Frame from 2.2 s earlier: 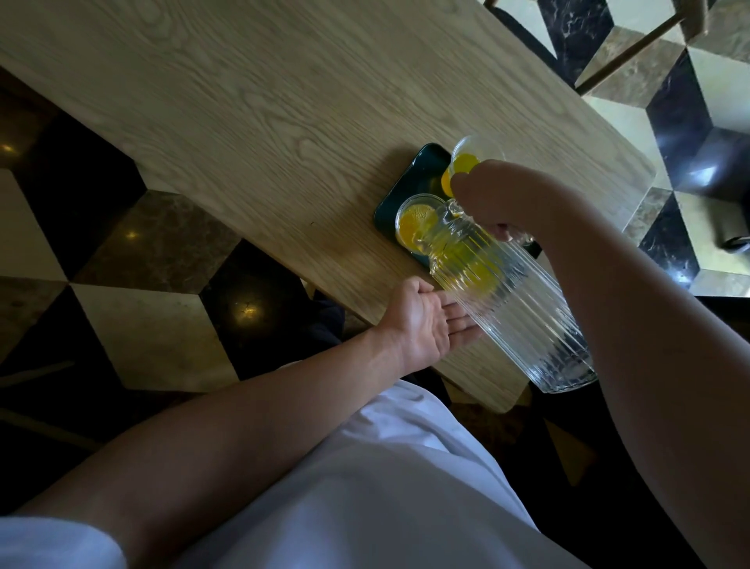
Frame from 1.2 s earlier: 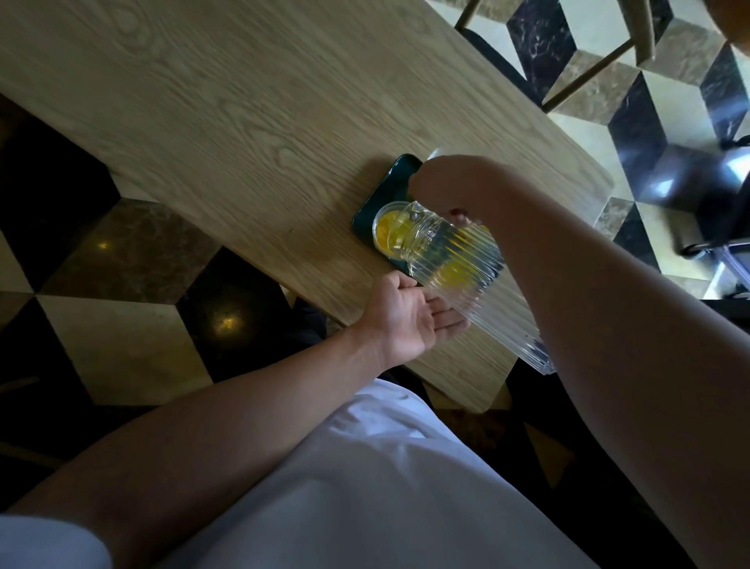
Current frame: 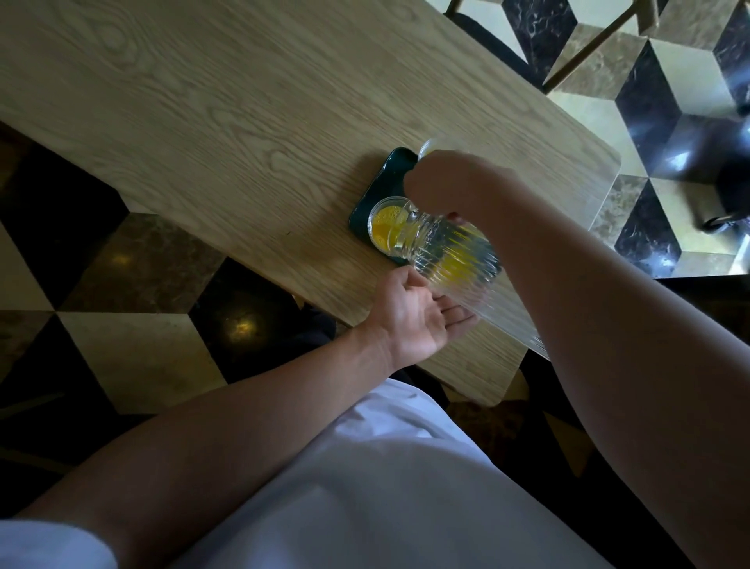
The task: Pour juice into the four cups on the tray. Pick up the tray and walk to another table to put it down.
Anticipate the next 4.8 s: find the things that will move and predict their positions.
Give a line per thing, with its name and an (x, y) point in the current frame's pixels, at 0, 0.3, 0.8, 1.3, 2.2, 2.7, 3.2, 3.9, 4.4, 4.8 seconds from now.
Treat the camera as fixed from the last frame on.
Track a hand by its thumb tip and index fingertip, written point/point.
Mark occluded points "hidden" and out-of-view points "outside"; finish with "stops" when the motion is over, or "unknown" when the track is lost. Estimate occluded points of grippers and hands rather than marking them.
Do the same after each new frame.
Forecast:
ribbed glass pitcher: (471, 270) (484, 282) (519, 262) (508, 61) (322, 0) (312, 26) (311, 35) (322, 46) stops
dark green tray with four cups: (423, 225) (423, 225) (423, 225) (423, 225) (423, 225) (423, 225) (423, 225) (423, 225) (423, 225) (437, 234)
left hand: (433, 283)/(466, 287) (423, 281)/(454, 293) (436, 249)/(436, 260) (402, 86)/(399, 98) (248, 24)/(306, 14) (244, 43)/(266, 38) (244, 47)/(286, 51) (423, 12)/(444, 13) (387, 149)/(393, 148) (377, 188)/(364, 172)
right hand: (434, 194)/(432, 210) (444, 189)/(445, 207) (533, 132)/(539, 151) outside outside/(382, 9) (360, 16)/(364, 39) (359, 16)/(348, 41) (474, 42)/(468, 55) (546, 233)/(539, 232) (504, 273)/(512, 265)

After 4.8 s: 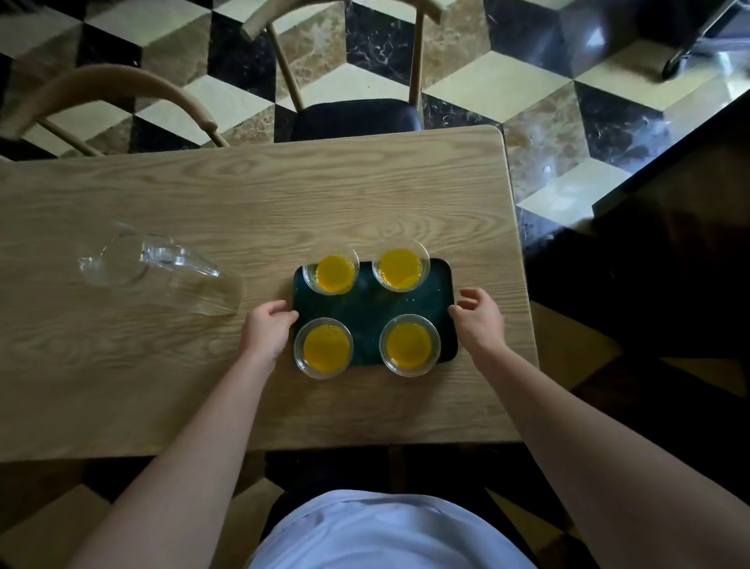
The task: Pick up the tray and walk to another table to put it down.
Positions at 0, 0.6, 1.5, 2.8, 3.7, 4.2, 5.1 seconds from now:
dark green tray with four cups: (375, 312) (375, 312) (373, 308) (438, 102) hidden hidden hidden
left hand: (299, 314)/(286, 304) (299, 314)/(290, 298) (295, 324)/(286, 298) (204, 108)/(213, 61) unknown
right hand: (453, 307)/(460, 291) (452, 302)/(454, 285) (458, 299)/(454, 276) (637, 61)/(608, 18) unknown

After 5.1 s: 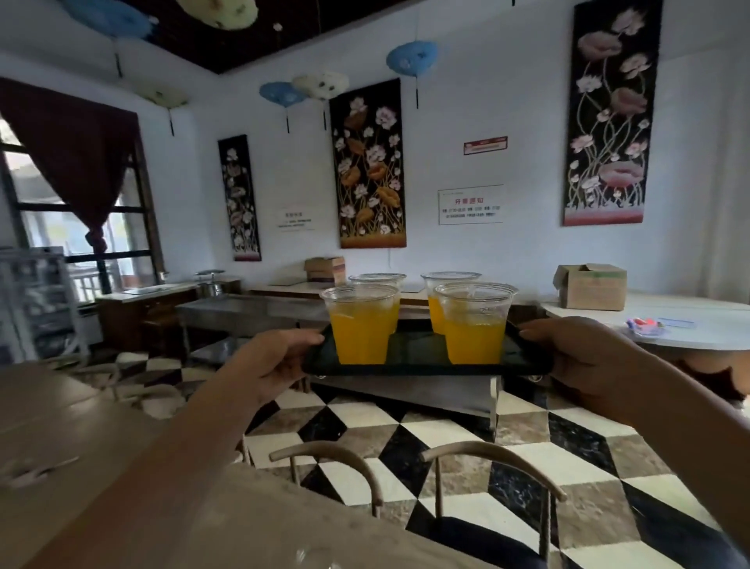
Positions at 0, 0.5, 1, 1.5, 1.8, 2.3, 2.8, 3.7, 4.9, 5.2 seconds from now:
dark green tray with four cups: (424, 348) (291, 370) (63, 423) outside outside outside outside outside outside outside
left hand: (320, 344)/(331, 339) (173, 380)/(176, 376) outside outside outside outside outside outside outside outside
right hand: (519, 338)/(507, 334) (380, 345)/(375, 341) (185, 372)/(172, 373) outside outside outside outside outside outside outside

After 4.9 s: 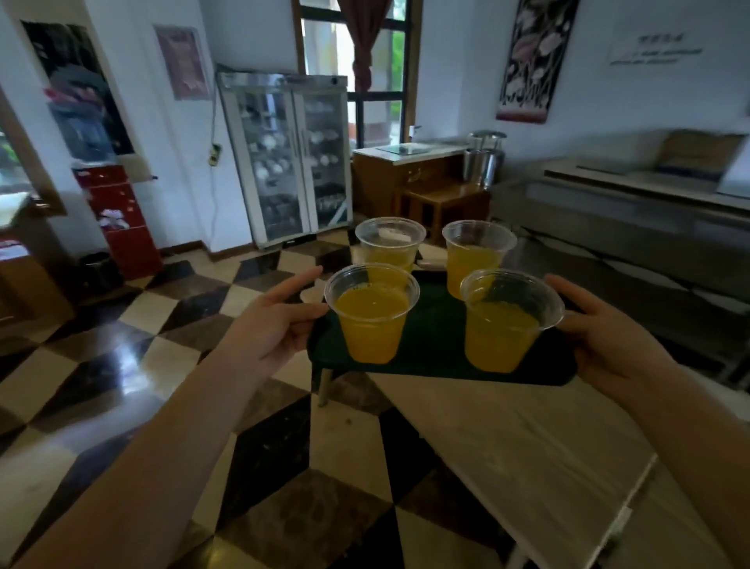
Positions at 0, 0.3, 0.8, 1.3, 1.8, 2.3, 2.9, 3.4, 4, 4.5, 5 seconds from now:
dark green tray with four cups: (439, 328) (441, 293) (441, 271) (431, 258) (435, 271) (453, 282) (456, 315) (449, 344) stops
left hand: (320, 310)/(323, 273) (358, 277)/(361, 253) (382, 262)/(390, 242) (395, 243)/(404, 234) (402, 260)/(413, 252) (421, 271)/(432, 262) (426, 301)/(431, 294) (418, 329)/(427, 320) stops
right hand: (546, 322)/(539, 280) (522, 294)/(521, 262) (500, 273)/(505, 254) (474, 272)/(478, 258) (473, 283)/(479, 272) (489, 298)/(492, 292) (492, 335)/(495, 329) (480, 371)/(483, 363) (480, 378)/(482, 372) stops

